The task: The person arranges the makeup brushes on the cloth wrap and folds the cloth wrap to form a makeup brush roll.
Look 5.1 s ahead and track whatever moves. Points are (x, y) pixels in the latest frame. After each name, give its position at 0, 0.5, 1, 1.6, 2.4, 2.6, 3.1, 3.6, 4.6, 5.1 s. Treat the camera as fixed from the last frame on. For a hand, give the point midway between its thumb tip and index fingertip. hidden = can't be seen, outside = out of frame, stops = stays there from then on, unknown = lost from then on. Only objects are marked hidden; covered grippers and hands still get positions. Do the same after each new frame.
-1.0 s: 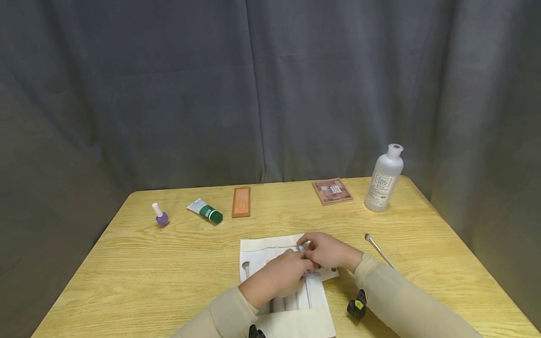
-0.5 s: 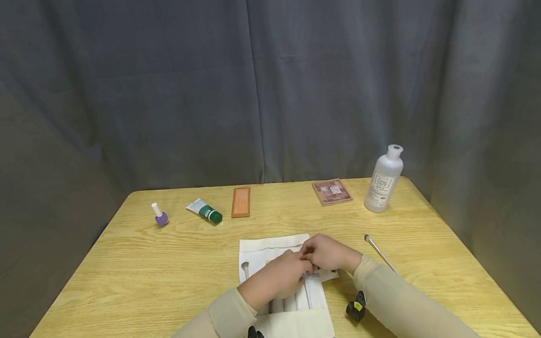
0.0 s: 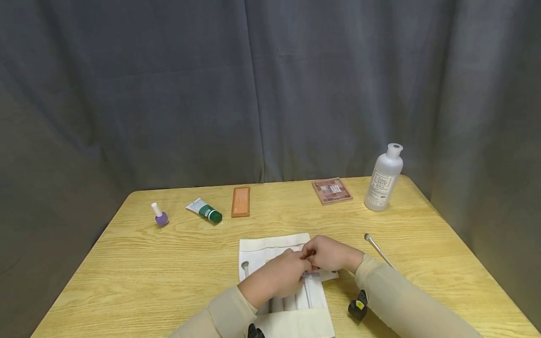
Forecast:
white makeup brush with gray bristles: (381, 253) (381, 253) (381, 253) (380, 253) (375, 258) (366, 254) (330, 235) (313, 237) (310, 249) (313, 259)
right hand: (302, 257) (312, 250) (351, 235) (367, 243) (354, 231) (346, 222) (329, 202) (310, 206) (303, 219) (305, 227)

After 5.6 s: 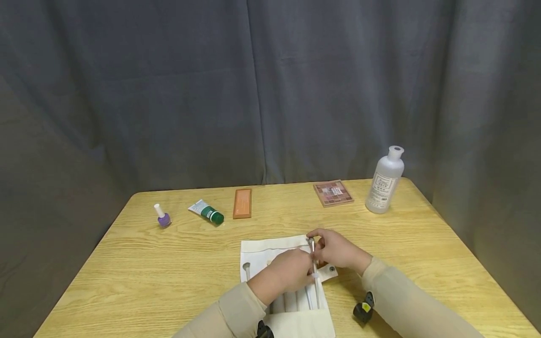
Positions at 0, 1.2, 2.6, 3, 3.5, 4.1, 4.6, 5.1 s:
white cloth brush wrap: (285, 289) (285, 289) (306, 290) (308, 290) (308, 289) (308, 288) (308, 280) (306, 276)
white makeup brush with gray bristles: (314, 273) (315, 283) (319, 265) (308, 255) stops
thin lavender makeup brush: (307, 293) (307, 293) (319, 274) (308, 263) stops
left hand: (308, 274) (305, 275) (305, 274) (303, 277) (293, 288) (281, 316) (277, 282) (275, 274)
right hand: (308, 240) (308, 253) (316, 238) (298, 232) (314, 258) (346, 319) (345, 284) (338, 284)

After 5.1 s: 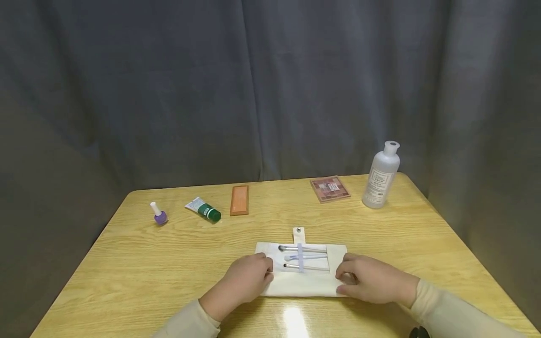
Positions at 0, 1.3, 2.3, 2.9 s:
white cloth brush wrap: (303, 272) (308, 256) (301, 258) (297, 258)
left hand: (272, 270) (289, 249) (298, 253) (293, 252)
right hand: (334, 279) (328, 242) (292, 235) (297, 250)

